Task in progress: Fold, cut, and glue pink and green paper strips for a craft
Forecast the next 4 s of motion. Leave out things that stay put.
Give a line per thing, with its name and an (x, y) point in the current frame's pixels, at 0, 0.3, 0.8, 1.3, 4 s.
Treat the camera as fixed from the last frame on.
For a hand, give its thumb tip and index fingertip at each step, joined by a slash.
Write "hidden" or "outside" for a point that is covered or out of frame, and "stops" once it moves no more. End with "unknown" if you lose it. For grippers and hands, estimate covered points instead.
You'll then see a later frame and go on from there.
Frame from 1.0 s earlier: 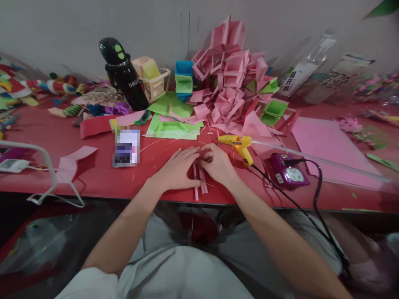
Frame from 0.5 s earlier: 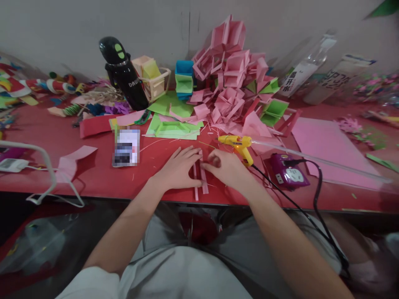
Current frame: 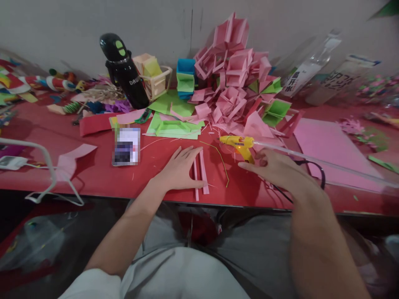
yellow hot glue gun: (241, 145) (239, 141) (228, 149) (228, 150) (235, 172)
right hand: (240, 164)/(254, 164) (231, 150)/(231, 146) (223, 157)/(218, 152) (223, 158)/(217, 153) (235, 181)/(237, 183)

